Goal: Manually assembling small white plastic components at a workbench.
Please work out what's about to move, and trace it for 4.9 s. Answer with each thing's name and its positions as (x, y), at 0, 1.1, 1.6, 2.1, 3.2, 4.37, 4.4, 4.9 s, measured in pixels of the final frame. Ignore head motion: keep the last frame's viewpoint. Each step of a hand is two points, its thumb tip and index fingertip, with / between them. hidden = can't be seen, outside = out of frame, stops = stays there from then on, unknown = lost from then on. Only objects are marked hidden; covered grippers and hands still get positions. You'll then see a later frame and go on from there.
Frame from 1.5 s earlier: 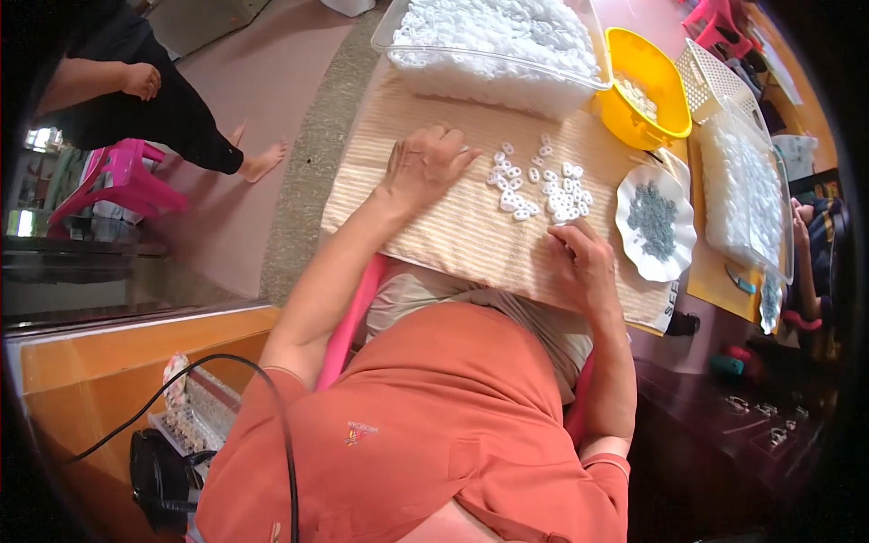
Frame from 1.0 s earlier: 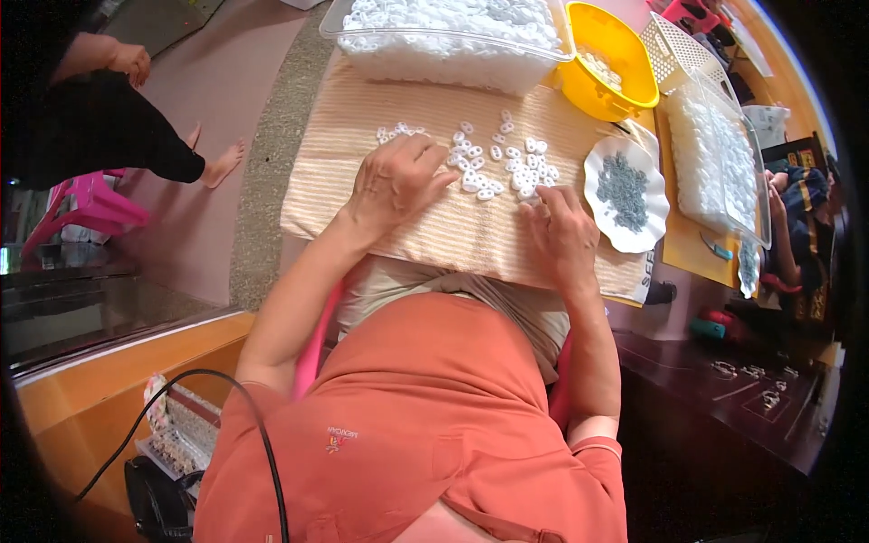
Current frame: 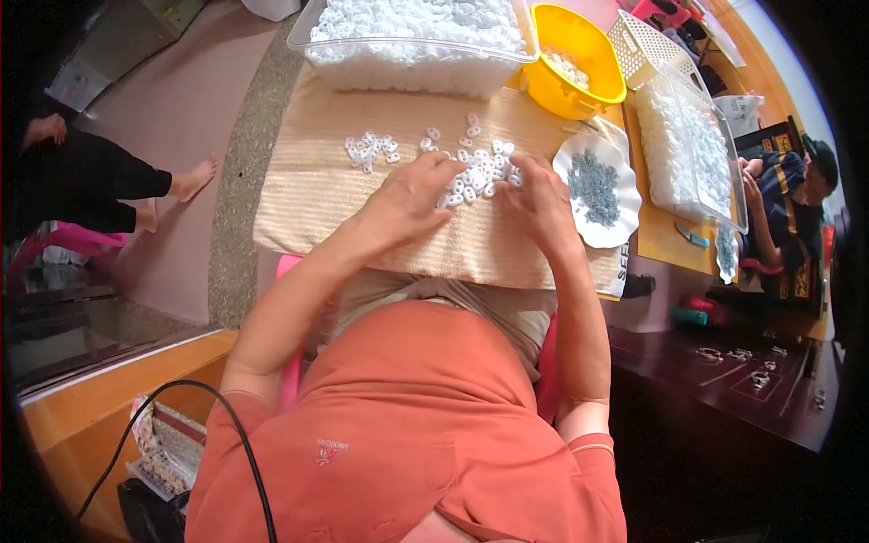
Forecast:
small flat white plastic insert: hidden hidden hidden hidden (398, 173) (444, 202) stops
left hand: (448, 205)/(461, 169) (474, 161)/(470, 136) (390, 151)/(387, 135) (372, 173)/(370, 167) (397, 179)/(401, 166) (440, 209)/(446, 200) stops
right hand: (509, 186)/(516, 160) (487, 134)/(478, 121) (547, 153)/(543, 145) (601, 206)/(601, 197) (593, 216)/(588, 207) (589, 206)/(588, 210) (588, 206)/(588, 209) (595, 205)/(593, 199)

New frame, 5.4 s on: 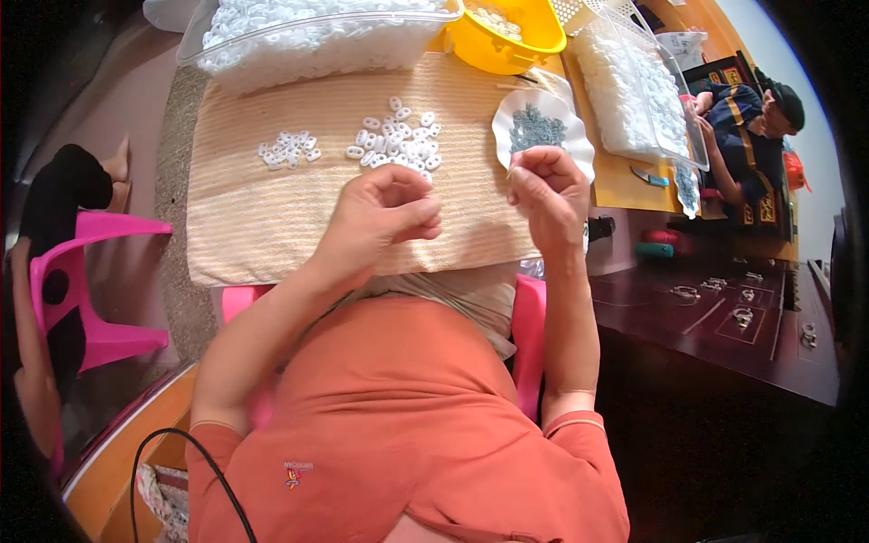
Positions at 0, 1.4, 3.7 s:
tiny grey component: (516, 166) (448, 208) (433, 205)
left hand: (432, 200)/(432, 192) (439, 211)/(441, 207) (425, 207)/(432, 199)
right hand: (519, 171)/(524, 158) (455, 211)/(447, 201) (446, 203)/(441, 202)

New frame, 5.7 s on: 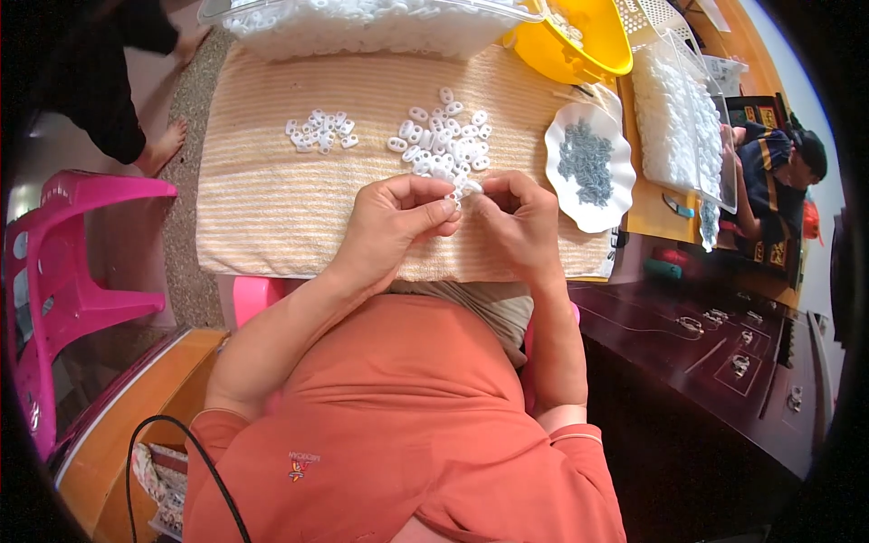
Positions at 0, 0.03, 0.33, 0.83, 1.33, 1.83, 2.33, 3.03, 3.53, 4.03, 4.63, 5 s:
small flat white plastic insert: (455, 200) (454, 200) (455, 204) (455, 206) (455, 206) (459, 209) (459, 212) (463, 212) (470, 215) (472, 219) (471, 224) (483, 223)
white oval plastic shell: (471, 187) (472, 187) (471, 194) (465, 202) (466, 204) (478, 200) (476, 204) (470, 209) (474, 214) (475, 217) (472, 224) (485, 223)
right hand: (479, 199)/(485, 188) (479, 198)/(486, 189) (478, 203)/(475, 184) (471, 214)/(464, 188) (471, 217)/(464, 191) (480, 215)/(474, 185) (480, 217)/(473, 189) (476, 224)/(468, 194) (480, 229)/(471, 200) (480, 231)/(470, 205) (472, 242)/(467, 215) (478, 236)/(480, 217)

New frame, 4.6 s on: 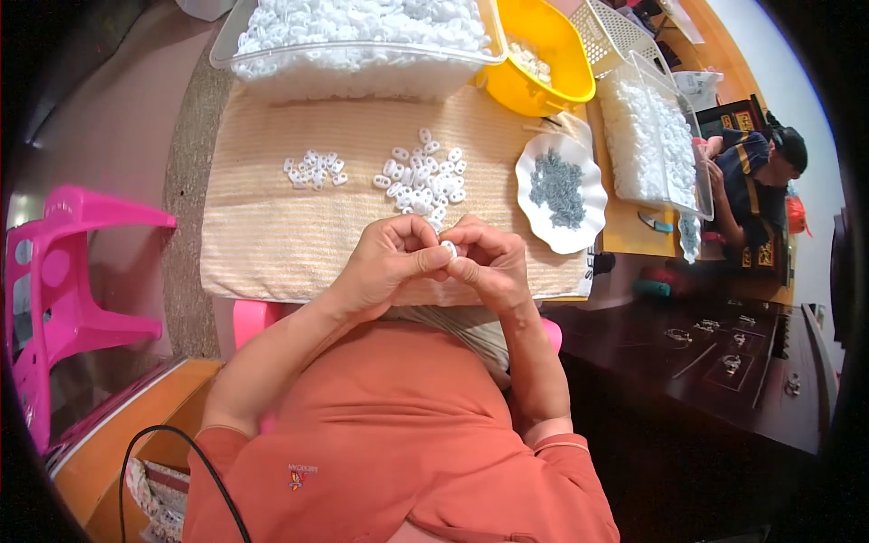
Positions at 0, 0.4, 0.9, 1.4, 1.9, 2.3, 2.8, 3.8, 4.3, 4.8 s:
small flat white plastic insert: (448, 250) (459, 248) (586, 113) hidden hidden hidden hidden hidden hidden hidden
white oval plastic shell: (449, 250) (460, 249) (586, 113) hidden hidden hidden hidden hidden hidden hidden
left hand: (444, 250)/(437, 250) (443, 251)/(441, 249) (447, 250)/(444, 249) (440, 244)/(437, 241) (415, 205)/(415, 205) (416, 212)/(417, 210) (416, 211)/(417, 209) (342, 187)/(331, 181) (343, 181)/(332, 177) (360, 181)/(359, 178)
right hand: (450, 265)/(444, 242) (455, 260)/(456, 243) (581, 117)/(590, 105) (570, 72)/(577, 66) (452, 245)/(452, 229) (437, 252)/(439, 238) (448, 231)/(452, 222) stops

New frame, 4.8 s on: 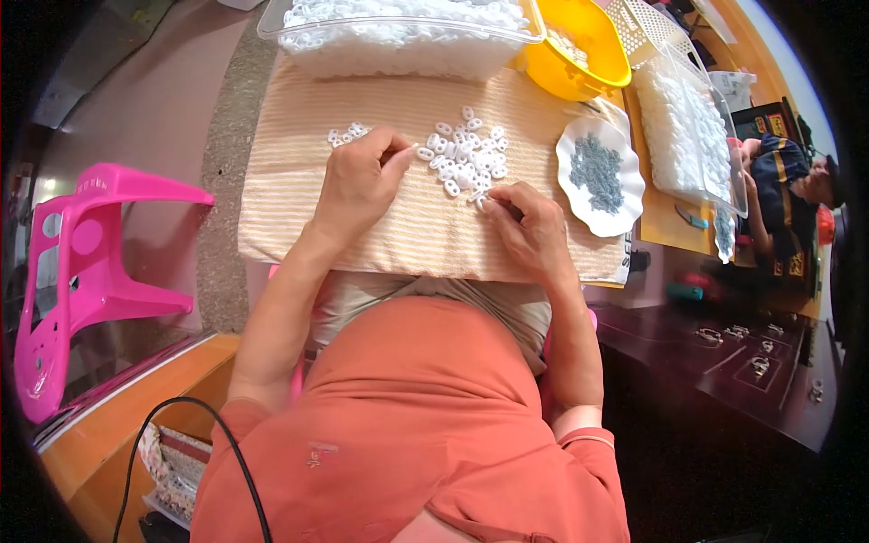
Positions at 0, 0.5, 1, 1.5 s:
small flat white plastic insert: (414, 147) (445, 164) (437, 161) (451, 175)
left hand: (404, 152)/(403, 149) (436, 171)/(442, 161) (432, 168)/(437, 157) (447, 182)/(451, 170)
right hand: (493, 205)/(498, 195) (496, 207)/(500, 197) (579, 197)/(579, 187) (586, 183)/(583, 174)

